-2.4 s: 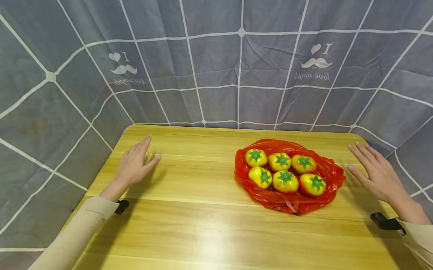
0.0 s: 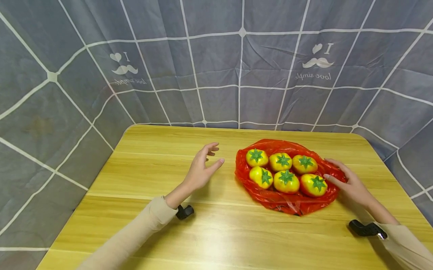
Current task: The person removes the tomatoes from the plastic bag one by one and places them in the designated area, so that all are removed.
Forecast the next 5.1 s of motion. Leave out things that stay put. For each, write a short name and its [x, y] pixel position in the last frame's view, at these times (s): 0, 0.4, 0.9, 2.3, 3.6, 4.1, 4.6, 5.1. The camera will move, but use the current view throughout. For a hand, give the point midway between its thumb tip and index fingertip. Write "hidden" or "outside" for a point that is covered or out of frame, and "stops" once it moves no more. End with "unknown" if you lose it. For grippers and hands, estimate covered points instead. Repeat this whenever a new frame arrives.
left hand: [219, 152] [236, 159] [246, 160] [258, 169] [258, 178] [258, 179] [258, 178] [257, 175]

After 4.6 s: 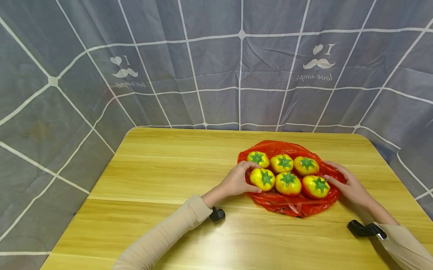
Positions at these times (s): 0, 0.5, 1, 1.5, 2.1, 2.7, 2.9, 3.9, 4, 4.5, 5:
yellow-red tomato with green top: [262, 178] [262, 176] [259, 171] [244, 164] [222, 156] [221, 157] [221, 157] [224, 158] stops
left hand: [259, 180] [258, 177] [255, 171] [240, 164] [218, 157] stops

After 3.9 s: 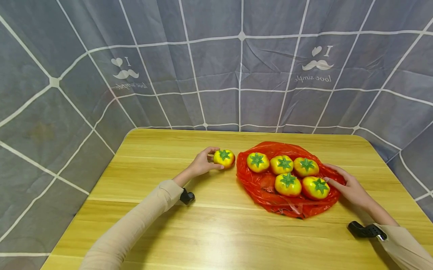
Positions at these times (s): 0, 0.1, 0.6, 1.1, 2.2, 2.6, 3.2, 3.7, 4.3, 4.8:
left hand: [219, 158] [220, 158] [220, 157] [219, 156] [226, 147] [234, 149] [244, 151] [253, 155] [258, 158] [256, 159]

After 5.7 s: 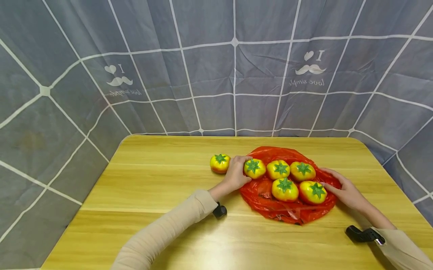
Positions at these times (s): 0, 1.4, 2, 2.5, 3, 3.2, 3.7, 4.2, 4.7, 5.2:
yellow-red tomato with green top: [255, 168] [256, 166] [261, 163] [258, 160] [255, 158] [254, 158] [248, 155] [239, 152] [225, 148] [211, 149]
left hand: [250, 169] [253, 167] [257, 164] [254, 161] [252, 160] [250, 159] [244, 157] [235, 153] [220, 150] [206, 151]

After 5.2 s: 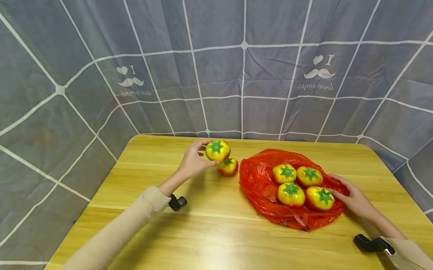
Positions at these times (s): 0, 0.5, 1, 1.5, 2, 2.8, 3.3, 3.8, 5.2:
yellow-red tomato with green top: [218, 151] [207, 155] [204, 158] [202, 160] [204, 163] stops
left hand: [213, 152] [203, 155] [199, 159] stops

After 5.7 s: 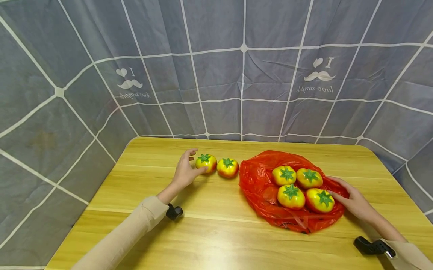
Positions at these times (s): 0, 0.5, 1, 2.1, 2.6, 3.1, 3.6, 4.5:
left hand: [200, 159] [214, 157] [232, 160] [275, 170] [283, 186] [284, 191] [285, 194] [286, 198]

